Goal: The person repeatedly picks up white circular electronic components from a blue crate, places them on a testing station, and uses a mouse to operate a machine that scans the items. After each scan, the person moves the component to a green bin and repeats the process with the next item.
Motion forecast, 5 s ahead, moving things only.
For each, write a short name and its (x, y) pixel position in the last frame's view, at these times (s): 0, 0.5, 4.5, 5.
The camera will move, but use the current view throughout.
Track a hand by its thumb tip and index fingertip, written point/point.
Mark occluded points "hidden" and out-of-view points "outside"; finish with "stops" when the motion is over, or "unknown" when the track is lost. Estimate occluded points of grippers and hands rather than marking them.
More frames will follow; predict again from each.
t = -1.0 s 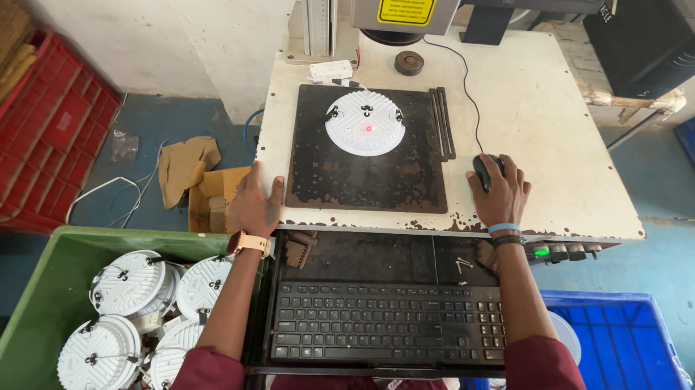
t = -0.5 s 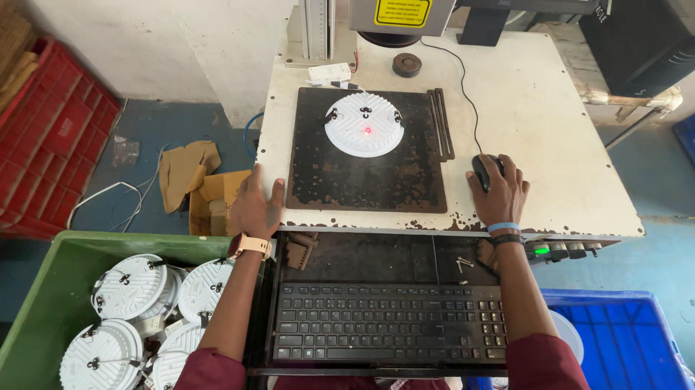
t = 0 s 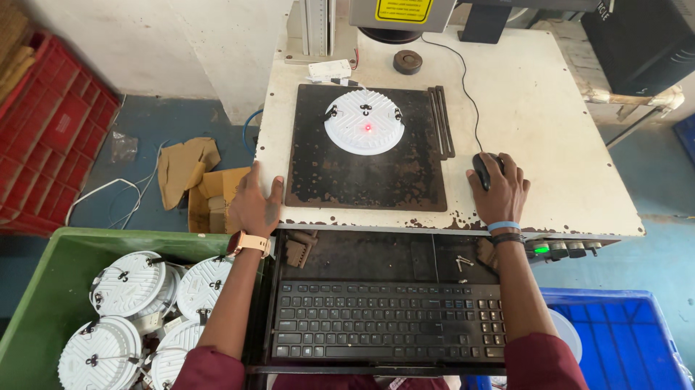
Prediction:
right hand: (469, 174)/(482, 156) (469, 175)/(483, 156) outside outside

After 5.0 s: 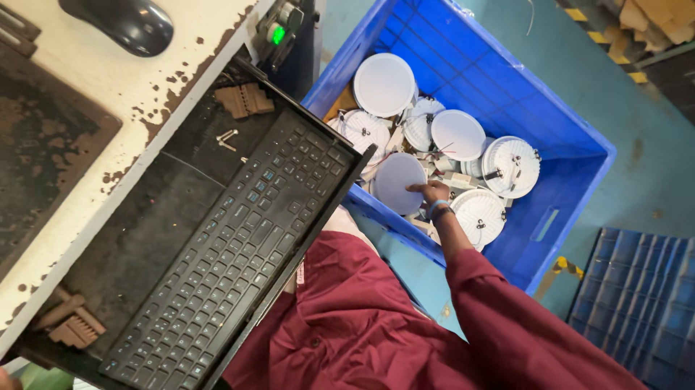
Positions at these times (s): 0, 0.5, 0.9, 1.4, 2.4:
white round light with black clips: (400, 182) (460, 127) (55, 178) (3, 173) outside
right hand: (408, 187)/(421, 186) (488, 150)/(519, 126) (151, 139)/(103, 126) (73, 163)/(23, 105) outside

